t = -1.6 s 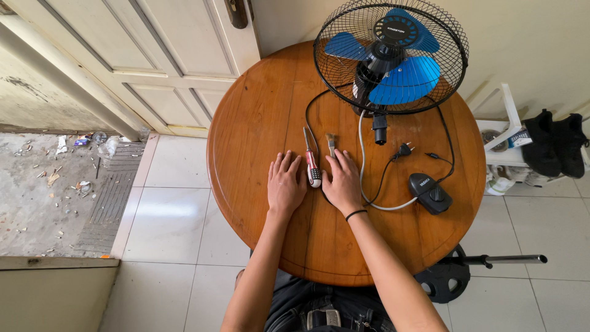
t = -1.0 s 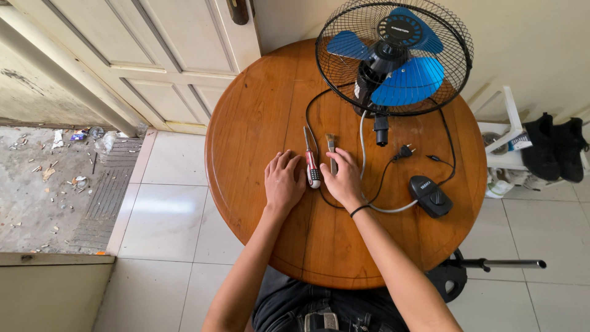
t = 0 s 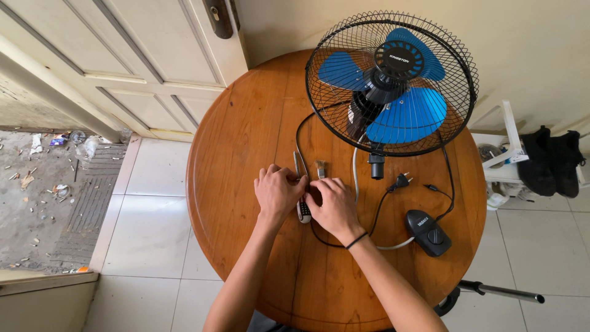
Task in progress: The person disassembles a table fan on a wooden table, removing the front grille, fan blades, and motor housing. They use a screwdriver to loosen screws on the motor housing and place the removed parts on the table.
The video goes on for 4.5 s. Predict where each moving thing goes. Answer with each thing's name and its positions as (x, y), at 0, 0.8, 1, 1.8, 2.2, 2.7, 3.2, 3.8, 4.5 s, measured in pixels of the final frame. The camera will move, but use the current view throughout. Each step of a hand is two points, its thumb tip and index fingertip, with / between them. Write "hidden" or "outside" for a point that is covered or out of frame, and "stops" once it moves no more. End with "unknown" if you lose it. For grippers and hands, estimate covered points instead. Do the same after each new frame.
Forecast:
black wire front fan grille: (394, 77) (391, 80) (388, 83) (386, 83) (383, 84) (378, 83) (359, 98) (343, 109) (346, 107)
table fan with blue blades: (384, 89) (383, 92) (382, 93) (380, 94) (378, 95) (374, 93) (355, 105) (340, 116) (344, 115)
left hand: (305, 178)/(293, 178) (368, 161)/(381, 114) (367, 153)/(390, 120) (361, 153)/(384, 122) (364, 165)/(380, 123) (356, 145)/(395, 114) (309, 169)/(343, 133) (290, 181)/(246, 110) (358, 203)/(374, 159)
right hand: (306, 194)/(312, 184) (370, 156)/(375, 153) (368, 159)/(377, 163) (375, 166)/(376, 167) (379, 179)/(404, 160) (465, 125)/(459, 109) (421, 169)/(427, 164) (405, 185)/(393, 189) (370, 199)/(370, 202)

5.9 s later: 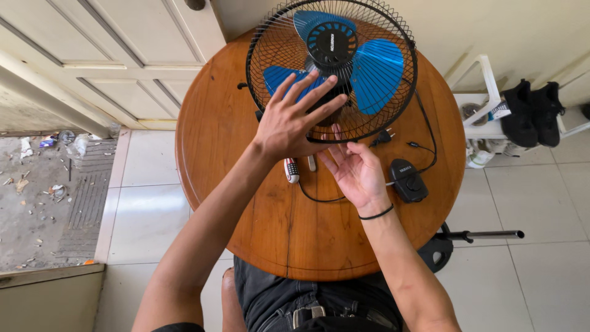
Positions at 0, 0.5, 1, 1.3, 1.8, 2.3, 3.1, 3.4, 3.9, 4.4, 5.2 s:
black wire front fan grille: (331, 63) (332, 60) (328, 65) (329, 67) (334, 62) (328, 68) (324, 68) (322, 69) (317, 69) (322, 58) (329, 56)
table fan with blue blades: (329, 72) (330, 70) (325, 75) (325, 77) (329, 72) (326, 77) (322, 77) (319, 77) (315, 77) (322, 66) (326, 66)
left hand: (328, 146)/(345, 95) (330, 144)/(344, 92) (293, 149)/(290, 68) (324, 139)/(289, 68) (289, 80)/(246, 30) (270, 54)/(241, 30) (384, 153)/(386, 80) (382, 136)/(396, 73) (367, 137)/(389, 84) (385, 137)/(388, 68) (251, 84)/(241, 82)
right hand: (352, 144)/(343, 131) (363, 145)/(350, 144) (435, 80)/(427, 82) (426, 25)/(423, 20) (410, 75)/(422, 62) (391, 133)/(400, 117) (422, 50)/(412, 61) (410, 50)/(399, 58) (413, 58)/(408, 65) (440, 69)/(433, 81) (384, 115)/(410, 91)

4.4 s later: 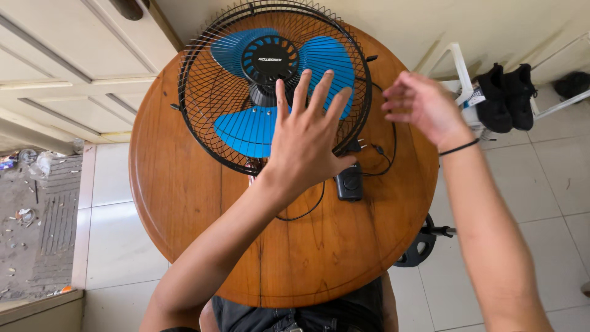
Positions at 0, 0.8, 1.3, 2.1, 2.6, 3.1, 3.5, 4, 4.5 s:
black wire front fan grille: (273, 79) (286, 72) (304, 70) (319, 67) (325, 69) (321, 74) (316, 73) (322, 66) (276, 66)
table fan with blue blades: (273, 89) (286, 82) (303, 81) (318, 81) (322, 80) (319, 82) (314, 81) stops
left hand: (351, 157)/(345, 87) (200, 111)/(192, 105) (266, 170)/(270, 169) (269, 186)/(256, 177) (234, 134)/(221, 112) (246, 107)/(210, 85) (282, 108)/(220, 78) (286, 112)/(219, 69) (196, 119)/(156, 94)
right hand: (406, 75)/(399, 87) (351, 129)/(376, 100) (421, 88)/(386, 74) (400, 127)/(378, 121) (431, 89)/(381, 71) (430, 82)/(410, 75) (387, 95)/(411, 77) (382, 100)/(422, 71) (331, 128)/(399, 66)

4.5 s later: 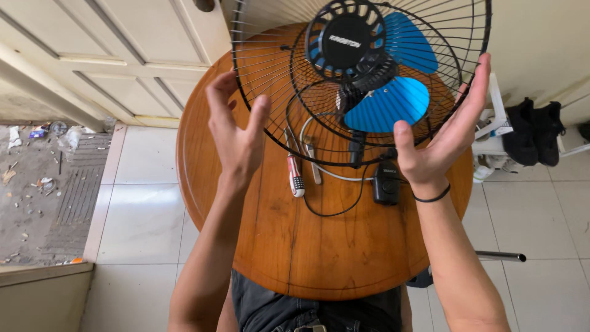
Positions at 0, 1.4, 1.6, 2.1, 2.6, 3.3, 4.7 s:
black wire front fan grille: (355, 57) (219, 125) (233, 113) (242, 95) (237, 94) stops
left hand: (266, 98)/(228, 70) (163, 148)/(146, 134) (177, 134)/(158, 120) (197, 119)/(165, 115) (275, 101)/(255, 77) (389, 101)/(356, 50) (389, 104)/(350, 54)
right hand: (400, 123)/(480, 71) (256, 170)/(273, 130) (253, 183)/(260, 147) (252, 189)/(252, 153) (289, 175)/(291, 163) (378, 68)/(381, 53) (374, 75)/(378, 59)

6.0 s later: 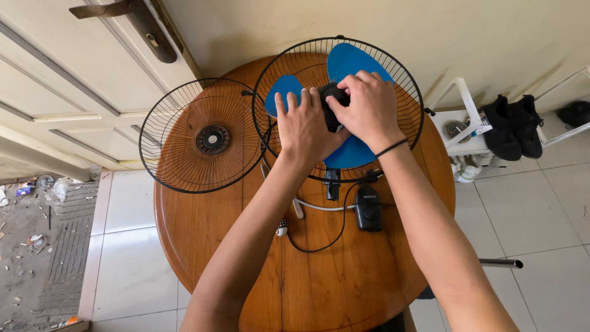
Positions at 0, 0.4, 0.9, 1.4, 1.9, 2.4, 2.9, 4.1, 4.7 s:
right hand: (330, 100)/(343, 92) (326, 94)/(348, 87) (340, 102)/(347, 93) (345, 99)/(331, 82) (331, 93)/(352, 91) (331, 92)/(349, 88) (330, 95)/(352, 92) (331, 94)/(355, 96) (334, 97)/(345, 89)

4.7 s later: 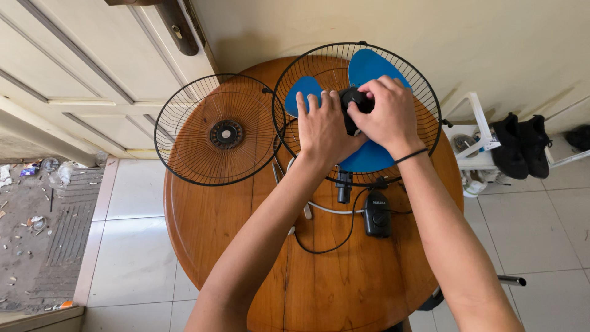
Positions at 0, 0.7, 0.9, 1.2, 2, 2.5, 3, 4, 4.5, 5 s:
right hand: (351, 103)/(363, 96) (351, 101)/(368, 98) (349, 98)/(373, 101) (355, 103)/(356, 89) (352, 103)/(363, 95) (348, 96)/(372, 96) (348, 97)/(370, 97) (354, 97)/(368, 93) (349, 98)/(368, 95) (348, 96)/(375, 101)

